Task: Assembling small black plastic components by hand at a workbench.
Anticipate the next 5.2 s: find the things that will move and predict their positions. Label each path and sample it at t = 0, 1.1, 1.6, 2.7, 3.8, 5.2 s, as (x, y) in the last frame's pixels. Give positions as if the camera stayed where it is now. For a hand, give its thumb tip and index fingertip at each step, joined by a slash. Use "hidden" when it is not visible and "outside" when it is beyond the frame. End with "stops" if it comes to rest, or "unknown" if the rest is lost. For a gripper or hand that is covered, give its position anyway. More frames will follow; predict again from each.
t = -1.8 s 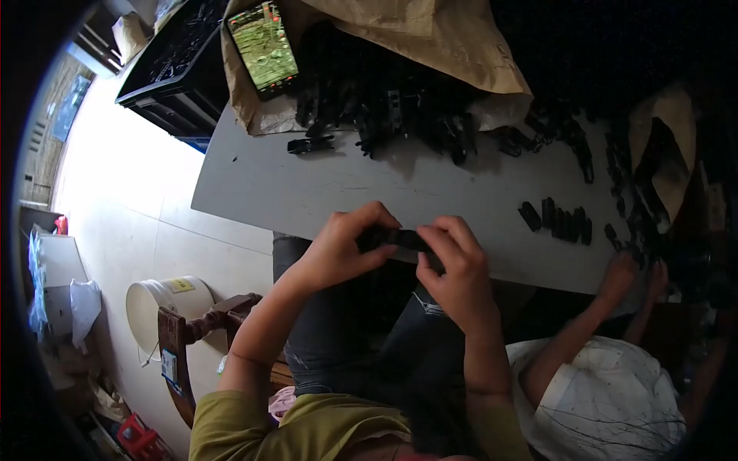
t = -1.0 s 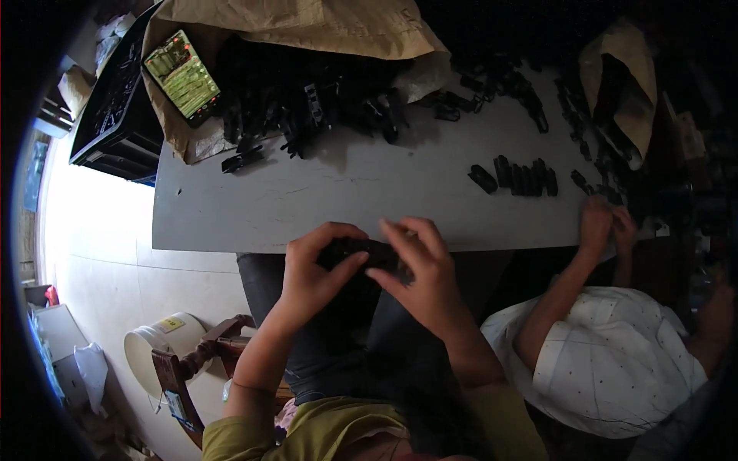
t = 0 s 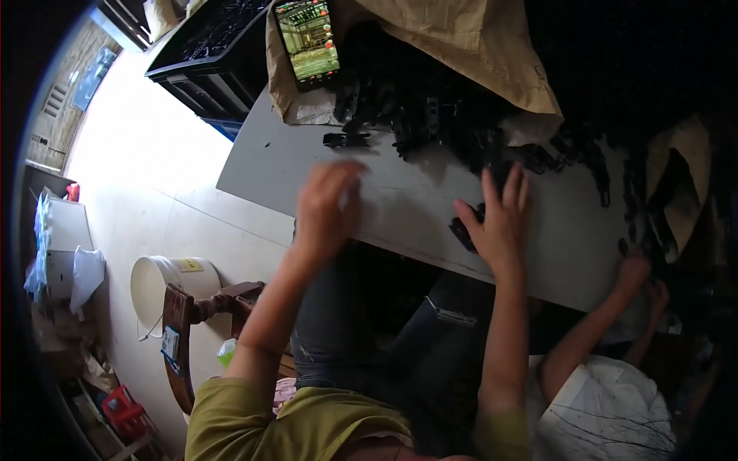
short black plastic cap: (462, 234) (438, 248) (436, 275) hidden hidden hidden
short black plastic cap: (479, 217) (471, 219) (471, 219) (454, 246) (437, 243) hidden
short black plastic cap: (577, 242) (577, 242) (577, 242) (577, 242) (577, 242) (468, 243)
long black plastic clip: (346, 141) (346, 141) (346, 141) (350, 191) (416, 236) hidden
left hand: (354, 188)/(361, 170) (425, 227)/(426, 222) (418, 257)/(430, 252) (351, 208)/(353, 187) (423, 237)/(432, 218) (429, 234)/(440, 207)
right hand: (460, 201)/(491, 168) (435, 256)/(441, 235) (422, 281)/(437, 273) (454, 250)/(462, 231) (432, 255)/(436, 227) (460, 252)/(473, 229)

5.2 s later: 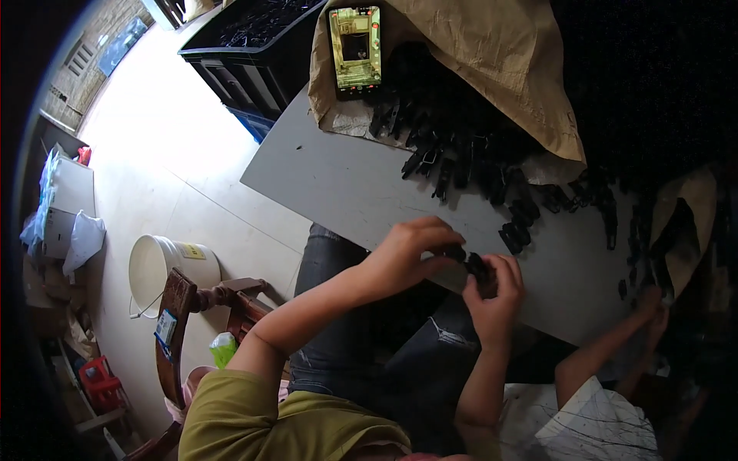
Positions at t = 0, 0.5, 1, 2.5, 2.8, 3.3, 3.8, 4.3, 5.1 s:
short black plastic cap: (479, 271) (465, 280) (463, 287) hidden hidden hidden hidden hidden hidden
short black plastic cap: (511, 240) (511, 240) (511, 240) (485, 275) (468, 268) (469, 274) hidden hidden hidden
short black plastic cap: (520, 232) (520, 232) (520, 232) (520, 232) (520, 232) (520, 232) (519, 236) (500, 257) (474, 280)
long black plastic clip: (447, 251) (447, 272) (440, 269) hidden hidden hidden hidden hidden hidden
long black plastic clip: hidden hidden hidden (437, 223) (435, 240) (436, 256) (380, 168) hidden hidden
long black plastic clip: hidden hidden hidden hidden hidden hidden hidden (401, 162) (449, 264)
left hand: (444, 258)/(459, 234) (447, 280)/(461, 257) (440, 284)/(454, 251) (439, 235)/(451, 206) (450, 245)/(449, 229) (452, 266)/(461, 248) (403, 158)/(390, 158) (380, 163)/(384, 155) (446, 273)/(468, 252)
right hand: (470, 278)/(485, 258) (462, 291)/(468, 266) (451, 296)/(465, 286) (476, 282)/(491, 264) (460, 280)/(476, 262) (460, 285)/(474, 271) (507, 243)/(519, 234) (496, 260)/(507, 246) (466, 287)/(475, 266)

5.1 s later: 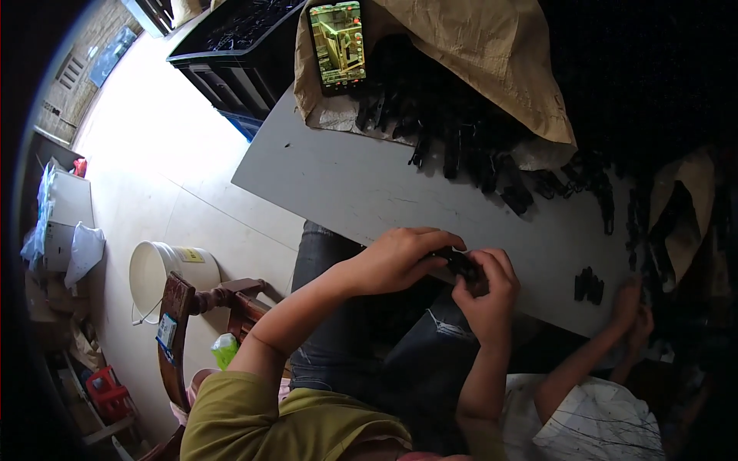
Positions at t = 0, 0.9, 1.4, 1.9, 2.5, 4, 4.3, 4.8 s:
short black plastic cap: (468, 270) (443, 287) hidden hidden hidden hidden hidden hidden
short black plastic cap: (517, 199) (517, 199) (512, 213) (486, 238) (470, 260) hidden hidden hidden
short black plastic cap: hidden hidden hidden (524, 195) (524, 195) (481, 251) (465, 258) hidden
long black plastic clip: (443, 255) (411, 288) hidden hidden hidden hidden hidden hidden
long black plastic clip: hidden hidden hidden (422, 195) (447, 238) hidden hidden hidden
short black plastic cap: (579, 288) (579, 288) (579, 288) (579, 288) (579, 288) (579, 288) (579, 288) (549, 265)
short black plastic cap: (588, 282) (588, 282) (588, 282) (588, 282) (588, 282) (588, 282) (588, 282) (564, 257)
left hand: (441, 263)/(462, 242) (416, 298)/(436, 276) (435, 154)/(435, 135) (423, 191)/(425, 179) (450, 236)/(455, 223) (436, 236)/(450, 217) (441, 251)/(454, 230) (462, 227)/(458, 215)
right hand: (462, 278)/(470, 255) (448, 290)/(457, 279) (501, 218)/(511, 207) (487, 245)/(497, 228) (464, 262)/(473, 240) (472, 262)/(482, 238) (450, 265)/(463, 243) (554, 265)/(578, 258)

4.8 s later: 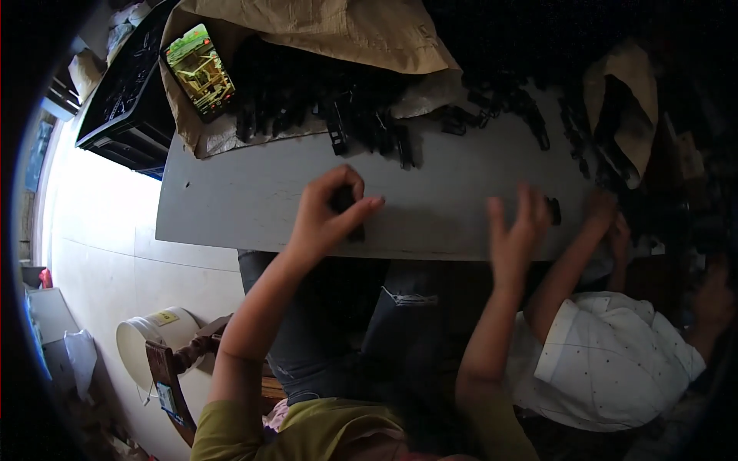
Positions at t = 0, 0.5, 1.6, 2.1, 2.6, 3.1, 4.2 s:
short black plastic cap: (484, 204) (442, 192) (405, 248) (406, 257) (398, 262) (397, 296) hidden
short black plastic cap: (497, 191) (459, 175) (449, 194) (449, 194) (449, 194) (449, 194) (438, 219)
long black plastic clip: hidden hidden (371, 236) (378, 242) (387, 247) (375, 291) hidden
left hand: (370, 200)/(362, 189) (399, 171)/(405, 162) (375, 246)/(382, 221) (379, 253)/(389, 223) (390, 252)/(397, 221) (364, 290)/(381, 264) (327, 170)/(328, 144)
right hand: (493, 202)/(519, 187) (431, 202)/(446, 163) (406, 252)/(403, 226) (407, 258)/(404, 233) (395, 261)/(399, 235) (386, 303)/(387, 288) (440, 223)/(447, 205)

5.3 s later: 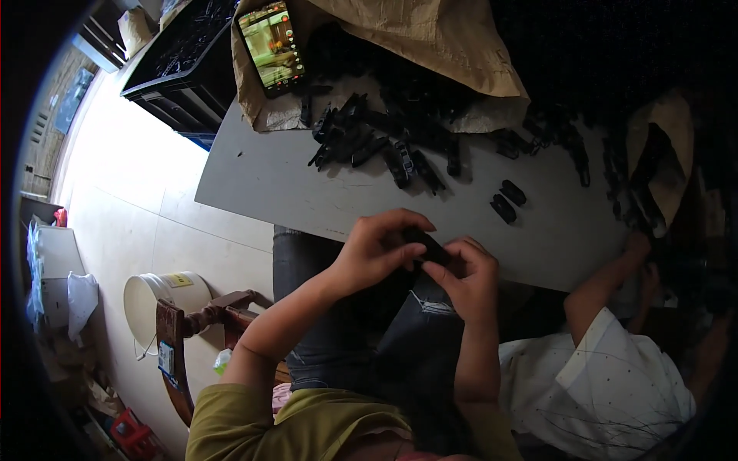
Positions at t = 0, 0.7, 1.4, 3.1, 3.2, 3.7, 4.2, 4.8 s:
short black plastic cap: (503, 209) (482, 222) (427, 246) (434, 263) (434, 269) hidden hidden hidden
short black plastic cap: (513, 192) (513, 192) (513, 192) (513, 192) (513, 192) (508, 197) (484, 228) (444, 242)
long black plastic clip: (395, 167) (395, 164) (406, 236) (410, 257) (410, 260) hidden hidden hidden
long black plastic clip: hidden hidden (396, 166) (396, 166) (396, 166) (405, 170) (415, 224) (416, 230)
left hand: (418, 246)/(423, 224) (393, 197)/(404, 180) (414, 248)/(422, 224) (416, 265)/(437, 247) (417, 261)/(436, 248) (386, 182)/(394, 172) (411, 224)/(424, 205) (422, 227)/(427, 212)
right hand: (426, 262)/(441, 249) (483, 223)/(494, 210) (443, 256)/(446, 232) (422, 276)/(432, 271) (417, 278)/(426, 274) (507, 201)/(517, 185) (478, 232)/(486, 214) (438, 252)/(444, 228)

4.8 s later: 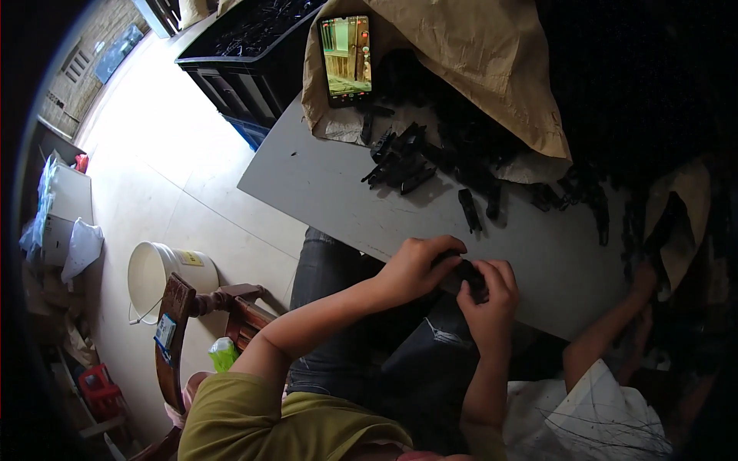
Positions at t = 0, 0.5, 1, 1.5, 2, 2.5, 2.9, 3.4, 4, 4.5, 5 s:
short black plastic cap: (472, 277) (475, 280) (459, 286) hidden hidden hidden hidden hidden hidden hidden hidden
long black plastic clip: (447, 262) (448, 267) (429, 266) hidden hidden hidden hidden hidden hidden hidden hidden
short black plastic cap: hidden hidden hidden hidden hidden hidden hidden hidden (597, 235) (556, 268) (521, 280)
bunch of small black frames: hidden hidden hidden hidden (627, 230) (609, 255) (540, 219) (540, 219) (528, 208) (524, 205) (521, 205)
left hand: (454, 260)/(460, 247) (447, 270)/(457, 255) (432, 273)/(442, 257) (409, 304)/(427, 294) (447, 255)/(452, 254) (453, 256)/(456, 254) (499, 292)/(500, 287) (497, 286)/(499, 283) (500, 256)/(522, 234) (510, 238)/(529, 227) (500, 263)/(537, 237)
right hand: (463, 285)/(473, 264) (463, 285)/(472, 262) (440, 287)/(448, 290) (583, 233)/(592, 230) (612, 238)/(629, 235) (593, 256)/(603, 251) (579, 237)/(587, 224) (563, 250)/(575, 242) (600, 232)/(601, 238) (554, 271)/(565, 264) (516, 277)/(526, 261)

